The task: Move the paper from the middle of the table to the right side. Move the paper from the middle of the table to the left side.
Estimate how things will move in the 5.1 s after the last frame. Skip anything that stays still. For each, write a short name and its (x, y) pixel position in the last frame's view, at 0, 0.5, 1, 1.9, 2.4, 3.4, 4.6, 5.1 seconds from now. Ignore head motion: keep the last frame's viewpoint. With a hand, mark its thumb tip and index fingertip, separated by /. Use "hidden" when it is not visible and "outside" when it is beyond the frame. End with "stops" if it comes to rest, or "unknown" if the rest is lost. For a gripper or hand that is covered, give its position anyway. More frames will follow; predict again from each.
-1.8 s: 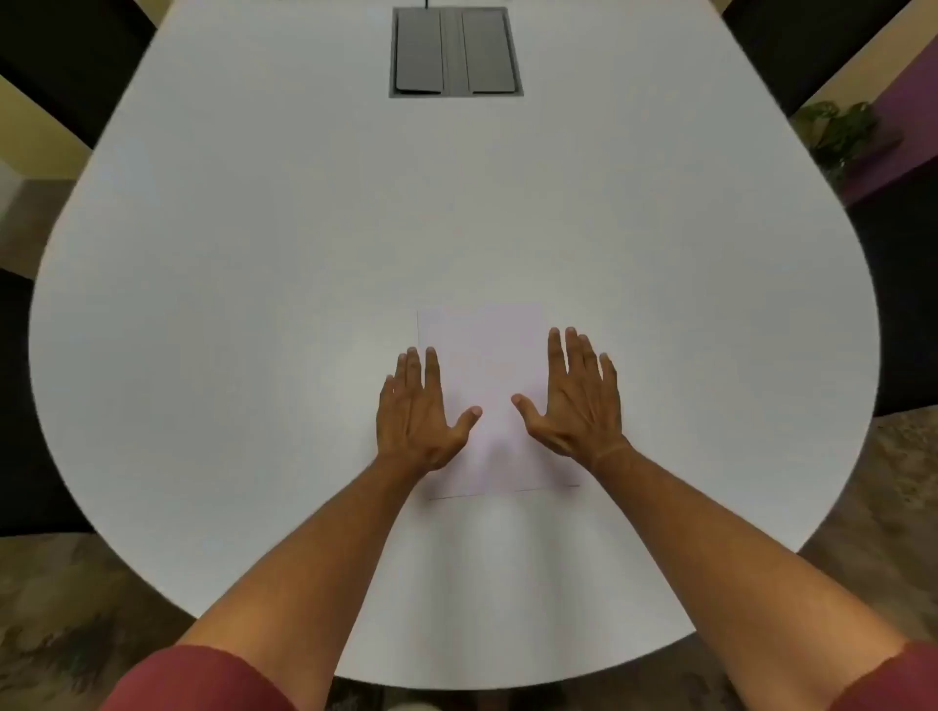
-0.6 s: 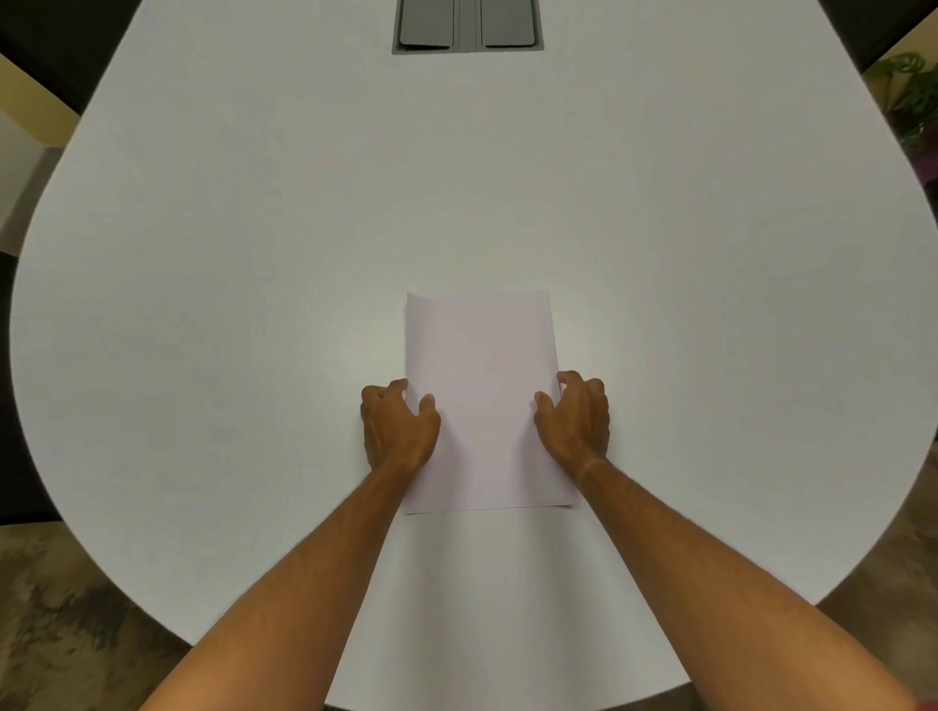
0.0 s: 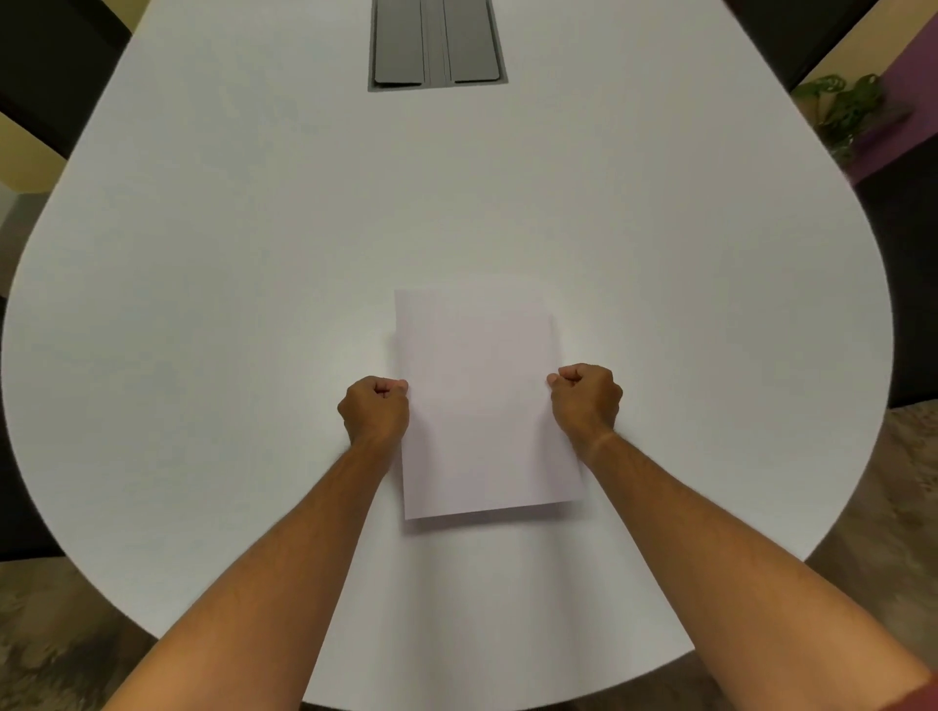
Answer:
white paper sheet: (481, 396) (555, 396) (757, 416) (772, 271) (744, 250) (718, 264) stops
left hand: (399, 384)/(401, 393) (459, 377)/(462, 387) (643, 401)/(651, 414) (699, 290)/(713, 293) (716, 290)/(728, 290) (706, 294)/(713, 301) (760, 262)/(698, 203) (813, 324)/(747, 243)
right hand: (558, 376)/(560, 378) (652, 387)/(644, 399) (886, 409)/(873, 432) (843, 229)/(862, 237) (763, 190)/(761, 198) (730, 206)/(728, 209) (771, 233)/(795, 169) (837, 301)/(883, 210)

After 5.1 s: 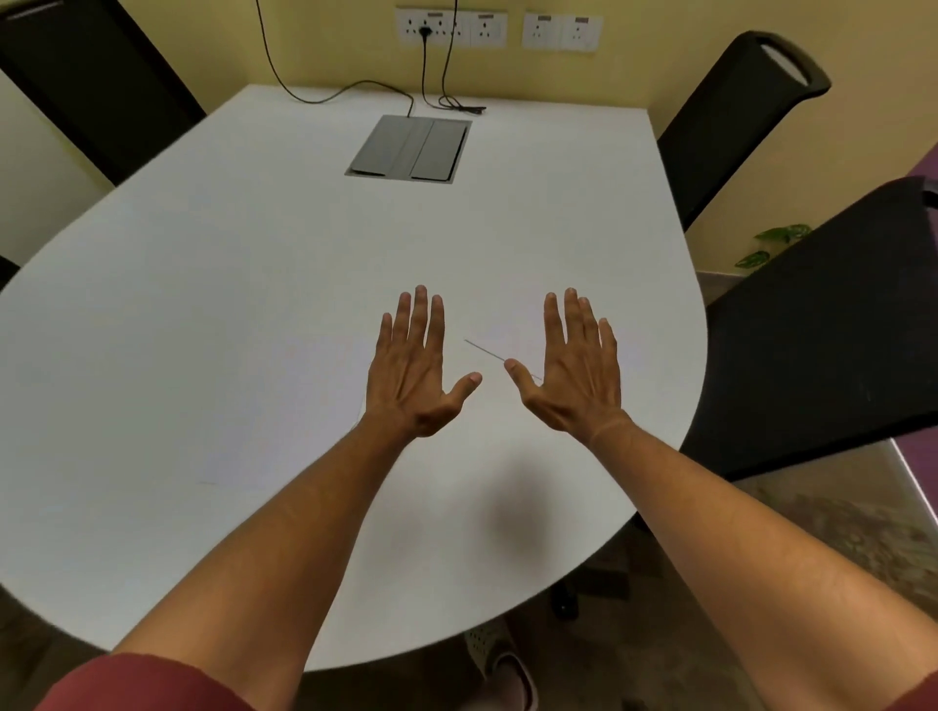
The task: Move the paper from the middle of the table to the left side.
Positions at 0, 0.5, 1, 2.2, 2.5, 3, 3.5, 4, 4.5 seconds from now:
white paper sheet: (286, 410) (286, 410) (286, 410) (286, 410) (286, 410) (296, 406) (298, 403) (287, 397) (233, 387)
left hand: (477, 368)/(433, 296) (317, 420)/(255, 327) (150, 432)/(97, 341) (243, 395)/(228, 384) (252, 391)/(237, 390) (248, 389)/(243, 381) (238, 383)/(238, 383) (229, 379)/(230, 380) (182, 356)/(178, 356)
right hand: (513, 358)/(557, 294) (366, 414)/(423, 326) (218, 420)/(283, 346) (313, 402)/(362, 392) (322, 404)/(356, 409) (326, 403)/(360, 403) (337, 391)/(371, 391) (340, 387)/(345, 389) (285, 390)/(295, 385)

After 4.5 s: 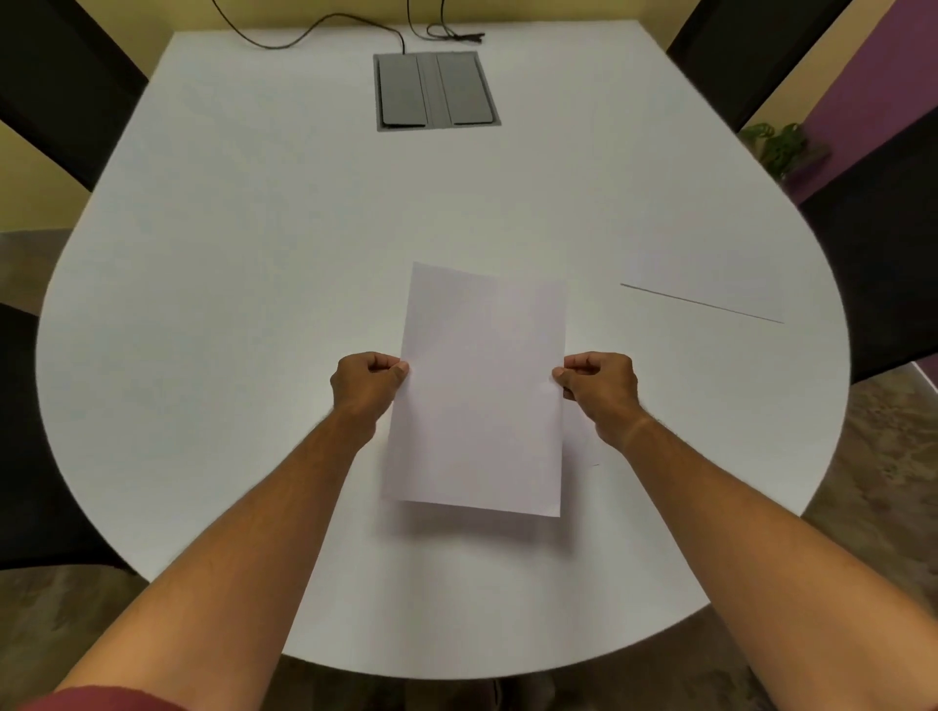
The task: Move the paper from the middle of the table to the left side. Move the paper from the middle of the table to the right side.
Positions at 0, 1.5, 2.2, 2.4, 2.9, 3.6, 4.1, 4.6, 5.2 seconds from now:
white paper sheet: (481, 386) (206, 416) (199, 370) (200, 369) (213, 362) (228, 361) (225, 360) (213, 358) (213, 358)
left hand: (402, 367)/(400, 368) (112, 369)/(103, 370) (136, 320)/(135, 318) (142, 315)/(148, 314) (177, 307)/(182, 309) (193, 305)/(198, 303) (193, 301)/(191, 301) (197, 340)/(192, 289) (215, 380)/(208, 296)
right hand: (553, 373)/(562, 365) (272, 422)/(280, 419) (242, 381)/(249, 381) (231, 385)/(239, 386) (231, 384)/(235, 386) (243, 377)/(243, 380) (242, 371)/(263, 376) (223, 352)/(276, 326) (246, 383)/(312, 325)

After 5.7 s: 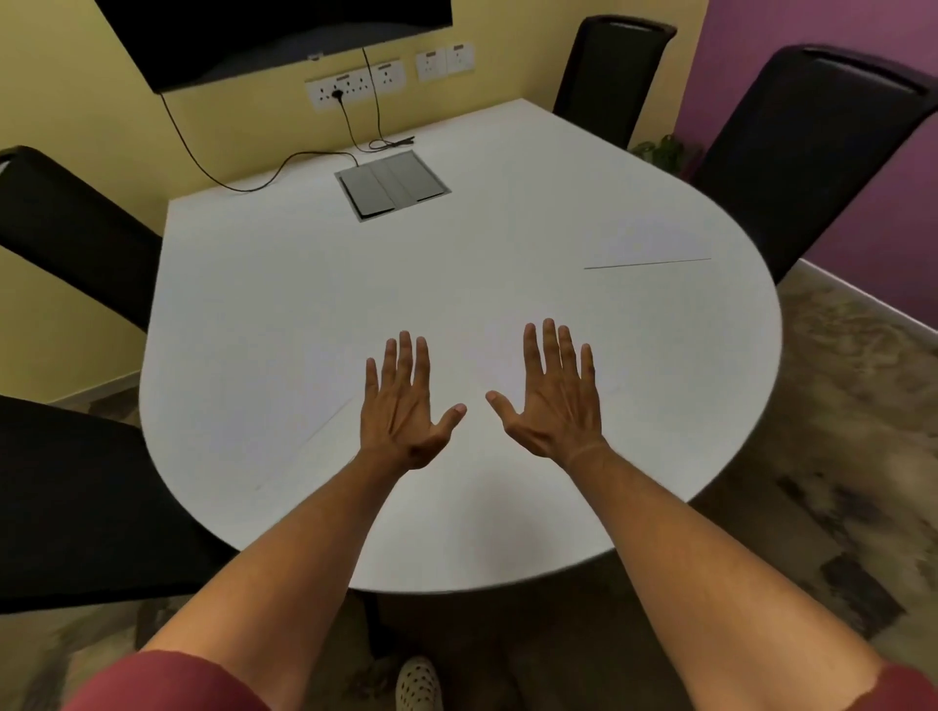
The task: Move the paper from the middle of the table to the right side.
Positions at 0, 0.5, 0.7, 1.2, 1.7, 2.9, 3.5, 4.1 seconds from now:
white paper sheet: (506, 359) (506, 359) (506, 359) (506, 359) (506, 359) (529, 361) (528, 357) (531, 347)
left hand: (461, 400)/(416, 338) (543, 381)/(493, 327) (541, 365)/(490, 322) (526, 359)/(474, 332) (521, 366)/(466, 361) (479, 372)/(476, 377) (478, 369)/(480, 370) (481, 361)/(481, 363)
right hand: (492, 388)/(535, 324) (587, 371)/(622, 306) (585, 356)/(609, 295) (564, 339)/(575, 287) (554, 339)/(559, 301) (562, 332)/(564, 328) (566, 327)/(566, 326) (569, 318)/(568, 320)

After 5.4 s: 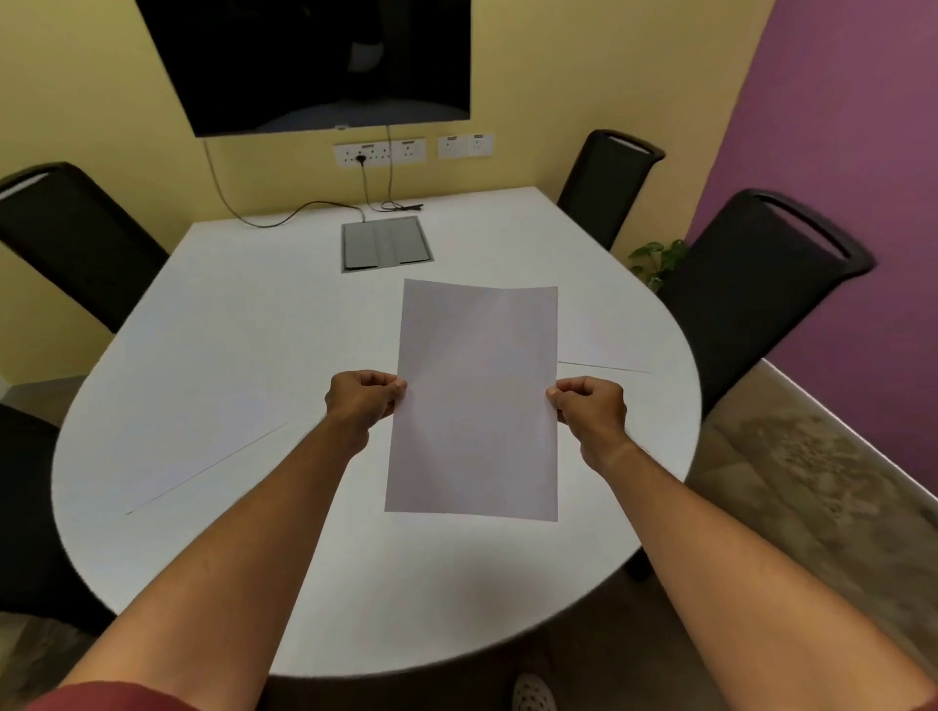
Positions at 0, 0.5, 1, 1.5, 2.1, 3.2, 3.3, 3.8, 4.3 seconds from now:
white paper sheet: (476, 396) (675, 410) outside outside outside (760, 175) (747, 173) (707, 162) (667, 143)
left hand: (403, 386)/(399, 386) (583, 376)/(580, 379) (923, 379)/(916, 384) outside (934, 247)/(935, 250) (720, 194)/(725, 194) (710, 195)/(715, 193) (681, 192)/(687, 188) (643, 169)/(644, 169)
right hand: (550, 393)/(552, 390) (773, 426)/(773, 427) outside outside outside (762, 167)/(765, 162) (743, 166)/(746, 163) (682, 158)/(686, 154) (639, 141)/(644, 138)

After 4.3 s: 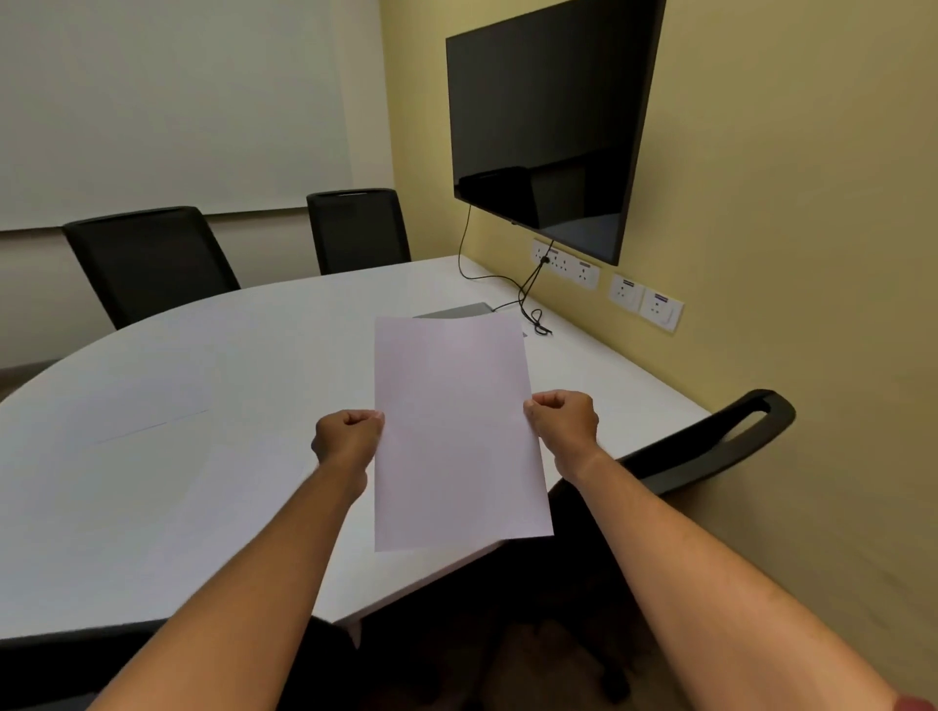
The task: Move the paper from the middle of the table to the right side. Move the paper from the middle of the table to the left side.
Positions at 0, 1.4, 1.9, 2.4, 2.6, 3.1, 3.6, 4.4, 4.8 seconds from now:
white paper sheet: (457, 428) (525, 396) (529, 410) (528, 415) stops
left hand: (381, 417)/(377, 417) (488, 406)/(486, 406) (495, 420)/(492, 421) (494, 423)/(492, 424) (495, 424)/(493, 426) (504, 407)/(486, 406) (516, 375)/(495, 346) (492, 324)/(455, 278) (452, 318)/(394, 255)
right hand: (528, 406)/(526, 405) (559, 381)/(560, 382) (560, 399)/(561, 401) (559, 400)/(560, 402) (559, 401)/(560, 404) (554, 391)/(563, 389) (531, 373)/(553, 347) (498, 327)/(523, 282) (466, 317)/(490, 251)

